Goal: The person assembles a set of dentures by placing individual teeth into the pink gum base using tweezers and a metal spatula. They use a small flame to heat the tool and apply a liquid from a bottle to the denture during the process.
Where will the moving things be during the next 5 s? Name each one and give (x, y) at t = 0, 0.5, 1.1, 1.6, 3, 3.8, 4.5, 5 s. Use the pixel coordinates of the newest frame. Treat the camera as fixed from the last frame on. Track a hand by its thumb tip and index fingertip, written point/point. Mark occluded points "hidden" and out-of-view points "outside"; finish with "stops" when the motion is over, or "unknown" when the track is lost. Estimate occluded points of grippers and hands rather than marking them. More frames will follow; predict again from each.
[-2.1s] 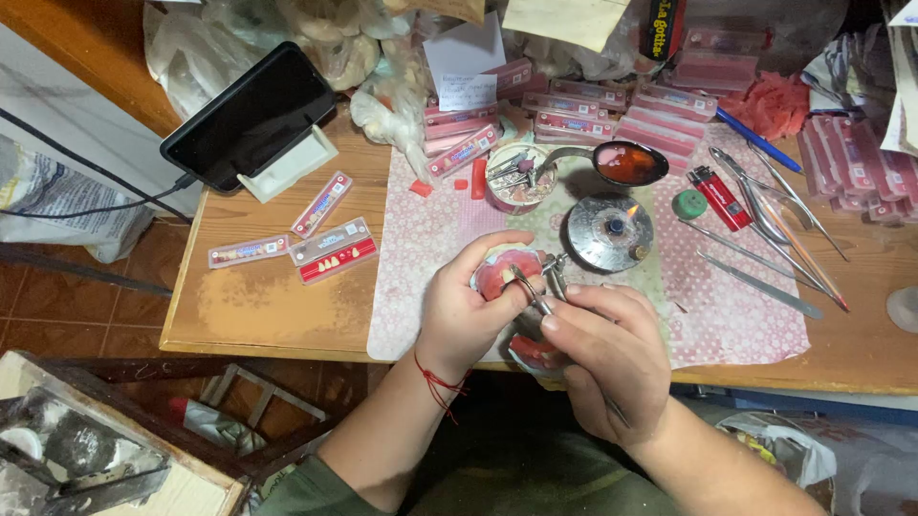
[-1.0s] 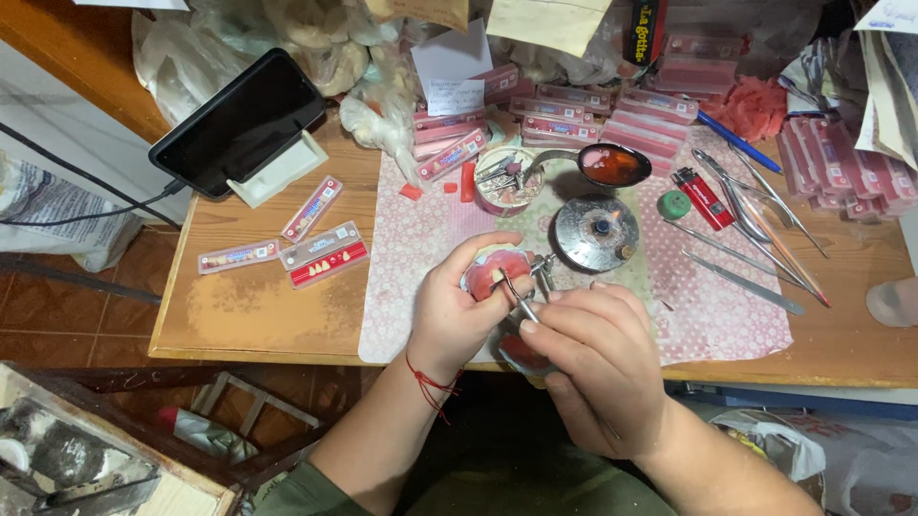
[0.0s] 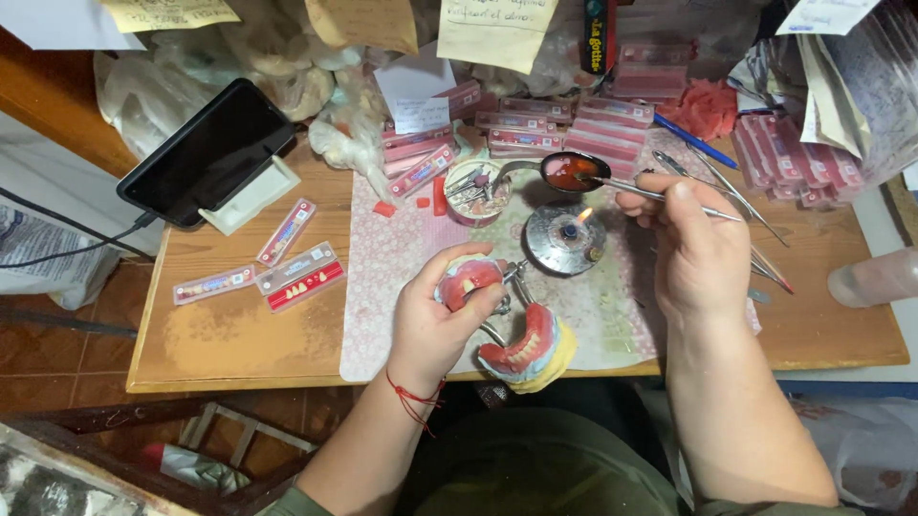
metal wax spatula: (663, 198) (641, 262) (551, 325) (545, 333) (561, 330) (689, 220) (662, 275) (653, 270)
left hand: (500, 288)/(490, 254) (501, 289)/(488, 254) (496, 294)/(490, 253) (494, 294)/(488, 253) (497, 291)/(488, 254) (500, 290)/(488, 254) (514, 292)/(508, 246) (515, 293)/(509, 247)
right hand: (673, 184)/(645, 181) (644, 250)/(612, 246) (570, 340)/(542, 316) (558, 348)/(534, 323) (573, 338)/(542, 321) (684, 214)/(666, 209) (637, 280)/(639, 275) (602, 306)/(606, 300)

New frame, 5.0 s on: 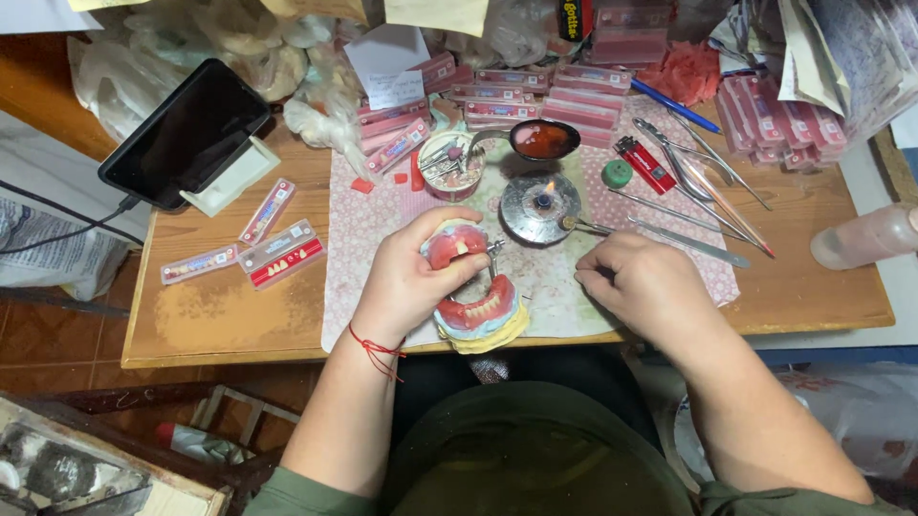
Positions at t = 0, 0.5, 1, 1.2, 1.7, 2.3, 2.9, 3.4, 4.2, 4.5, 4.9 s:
denture models on a hinged articulator: (472, 284) (465, 283) (464, 296) (464, 298) (463, 297) (462, 294) (465, 294) (466, 298) stops
small artificial tooth: hidden hidden hidden hidden hidden (528, 252) (525, 255) (501, 266) (479, 278) (471, 285) (472, 288)
left hand: (486, 262)/(479, 216) (481, 264)/(469, 220) (477, 278)/(467, 226) (482, 280)/(470, 230) (474, 278)/(466, 228) (474, 275)/(464, 225) (475, 276)/(465, 225) (480, 280)/(471, 230) (473, 280)/(470, 232) (470, 284)/(471, 233) (465, 286)/(472, 236)
right hand: (581, 275)/(585, 269) (577, 267)/(576, 261) (501, 276)/(499, 258) (491, 276)/(488, 260) (501, 259)/(490, 242) (521, 263)/(521, 236) (517, 265)/(522, 240) (496, 274)/(503, 258) (482, 283)/(495, 274) (469, 293)/(478, 287) (470, 299)/(479, 295)

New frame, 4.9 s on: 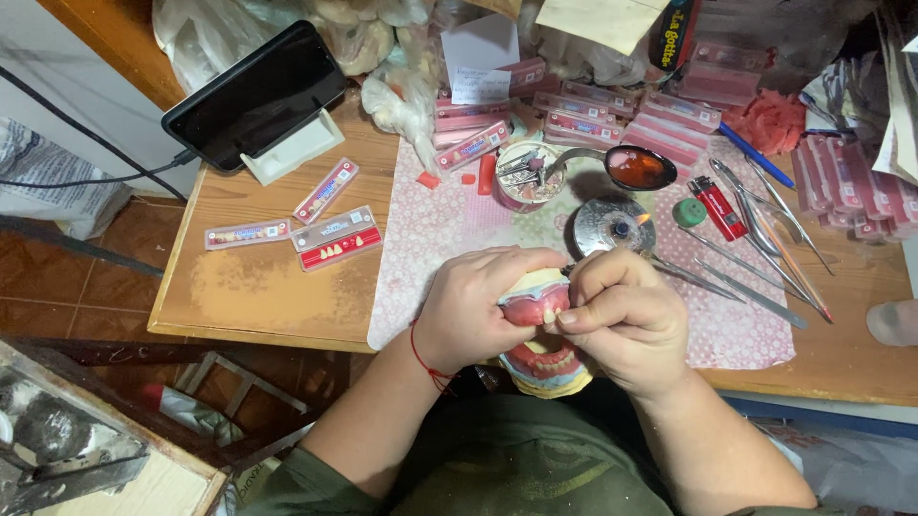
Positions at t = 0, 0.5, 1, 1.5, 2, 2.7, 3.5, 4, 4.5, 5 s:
denture models on a hinged articulator: (542, 330) (543, 333) (543, 330) (546, 332) (546, 331) (551, 333) (553, 331) (553, 314) stops
small artificial tooth: (558, 317) (559, 324) (559, 318) (562, 319) (564, 320) (574, 320) (571, 319) (578, 287) (580, 291) (573, 281)
left hand: (541, 310)/(567, 262) (545, 310)/(572, 267) (548, 313)/(572, 265) (559, 313)/(569, 269) (564, 314)/(572, 268) (558, 310)/(580, 269) (548, 314)/(585, 264) (578, 309)/(582, 244) (566, 318)/(565, 244) (542, 294)/(545, 253)
right hand: (554, 327)/(565, 325) (555, 333)/(567, 335) (554, 329)/(569, 323) (565, 331)/(566, 330) (563, 324)/(566, 332) (576, 344)/(570, 337) (577, 331)/(570, 327) (587, 383)/(619, 255) (569, 392)/(604, 261) (594, 395)/(602, 257)

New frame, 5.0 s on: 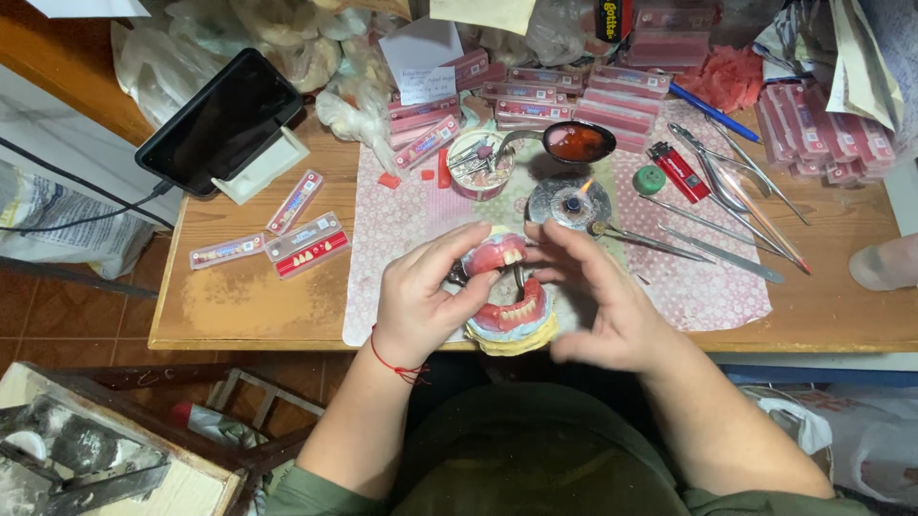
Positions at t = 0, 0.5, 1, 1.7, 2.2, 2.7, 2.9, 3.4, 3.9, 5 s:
denture models on a hinged articulator: (506, 291) (503, 293) (507, 300) (511, 312) (508, 312) (506, 313) (504, 313) (503, 313) (511, 315) (511, 317)
small artificial tooth: (518, 255) (518, 259) (522, 271) (529, 308) stops
left hand: (491, 271)/(486, 231) (483, 276)/(487, 232) (493, 290)/(495, 243) (495, 309)/(507, 269) (531, 359)/(515, 275) (526, 350)/(515, 275) (523, 349)/(515, 276) (525, 353)/(518, 277) (495, 316)/(515, 256) (504, 306)/(532, 267)
right hand: (545, 362)/(546, 229) (519, 265)/(518, 236) (536, 361)/(534, 241) (519, 358)/(533, 272) (519, 353)/(538, 287) (518, 347)/(525, 307) (521, 349)/(526, 309) (521, 350)/(528, 309) (526, 353)/(536, 327) (528, 354)/(537, 331)

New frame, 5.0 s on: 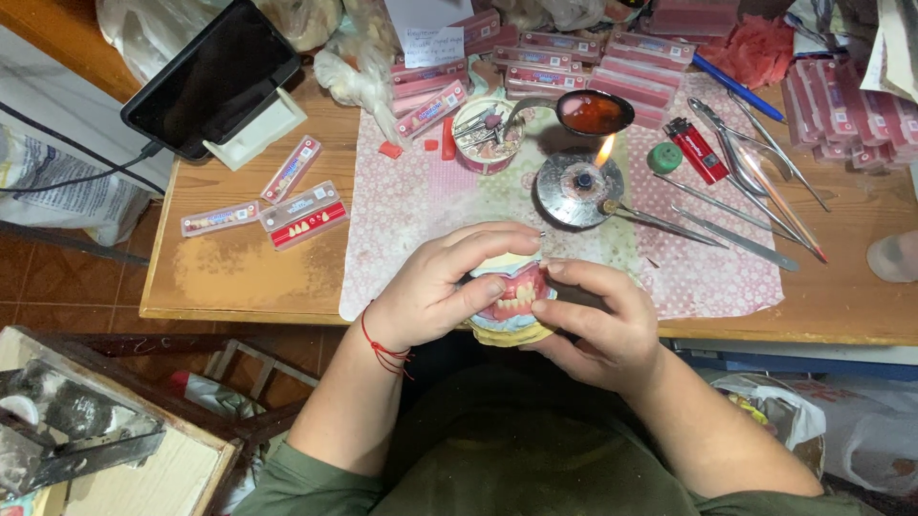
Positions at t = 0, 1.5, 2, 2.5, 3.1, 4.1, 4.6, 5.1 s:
small artificial tooth: (529, 292) (523, 263) (525, 261) (525, 262) (526, 260) (525, 263) stops
left hand: (504, 283)/(535, 243) (496, 245)/(528, 216) (496, 247)/(527, 217) (496, 246)/(528, 216) (495, 247)/(529, 215) (495, 250)/(526, 220) stops
right hand: (526, 334)/(538, 311) (521, 271)/(525, 267) (523, 264)/(528, 266) (528, 262)/(530, 265) (532, 265)/(535, 267) stops

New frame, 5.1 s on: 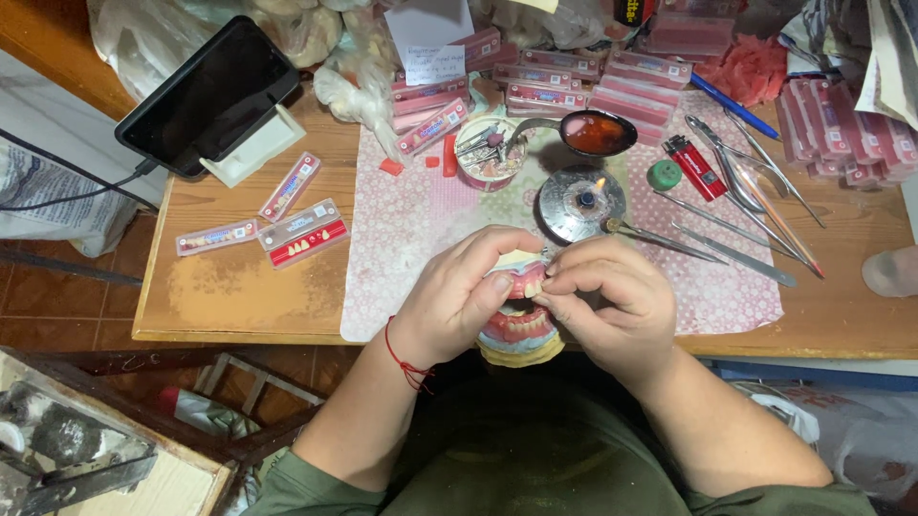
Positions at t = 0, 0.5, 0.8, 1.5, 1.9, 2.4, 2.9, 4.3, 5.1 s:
small artificial tooth: (538, 288) (538, 287) (538, 287) (538, 290) (540, 291) (539, 289) (538, 289) (541, 307) (533, 316)
left hand: (508, 276)/(538, 245) (508, 277)/(537, 244) (508, 277)/(537, 244) (508, 280)/(539, 248) (508, 280)/(539, 248) (508, 279)/(537, 246) (507, 279)/(536, 246) (514, 296)/(539, 255) (523, 359)/(527, 267)
right hand: (539, 283)/(550, 288) (543, 281)/(552, 287) (541, 287)/(549, 292) (542, 288)/(549, 299) (542, 290)/(550, 301) (542, 285)/(548, 279) (545, 287)/(547, 277) (516, 367)/(547, 267) (525, 379)/(549, 282)

